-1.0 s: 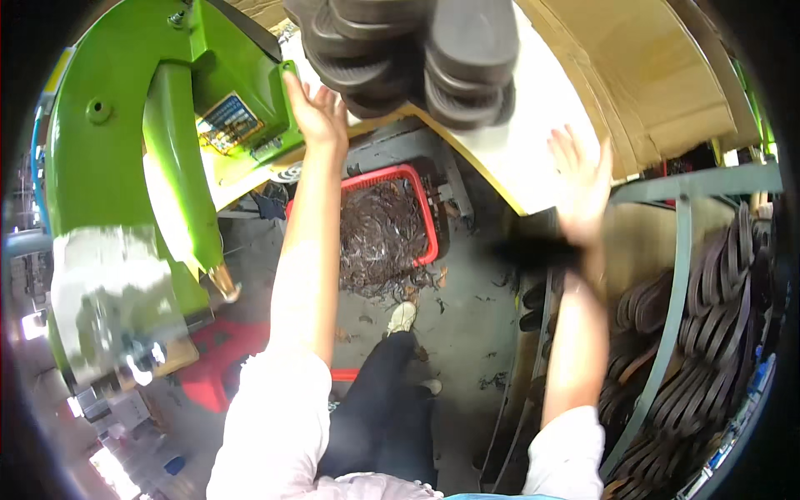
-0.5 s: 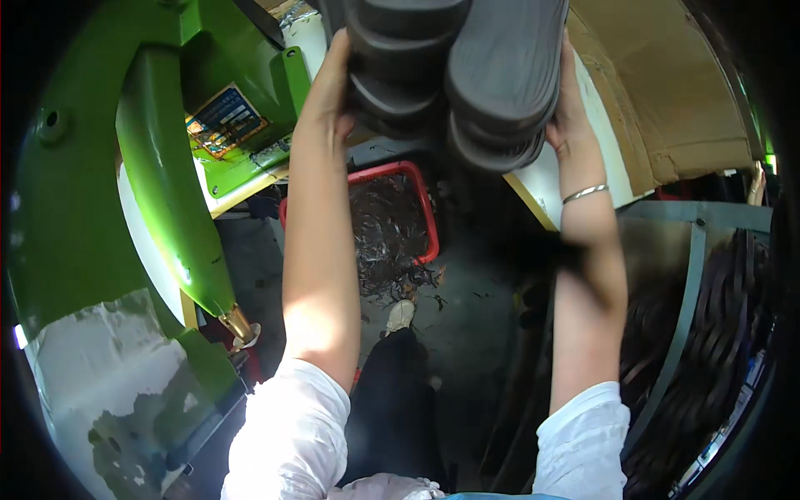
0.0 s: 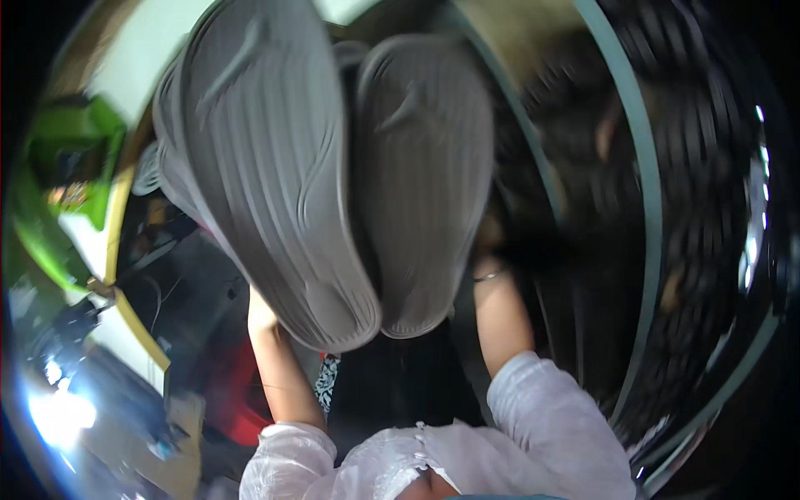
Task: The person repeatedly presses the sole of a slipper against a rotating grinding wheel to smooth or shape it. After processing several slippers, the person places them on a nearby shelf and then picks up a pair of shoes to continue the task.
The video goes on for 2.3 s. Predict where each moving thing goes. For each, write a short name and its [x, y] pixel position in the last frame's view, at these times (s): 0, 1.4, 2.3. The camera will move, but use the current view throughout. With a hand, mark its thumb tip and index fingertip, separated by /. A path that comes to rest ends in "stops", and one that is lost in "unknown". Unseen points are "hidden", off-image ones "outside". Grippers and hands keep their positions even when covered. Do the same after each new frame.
stack of dark brown slipper soles: [331, 181] [533, 379] [570, 311]
left hand: [294, 285]/[272, 238] [515, 387]/[528, 358] [517, 327]/[517, 319]
right hand: [457, 202]/[430, 178] [520, 399]/[511, 393] [573, 342]/[568, 335]

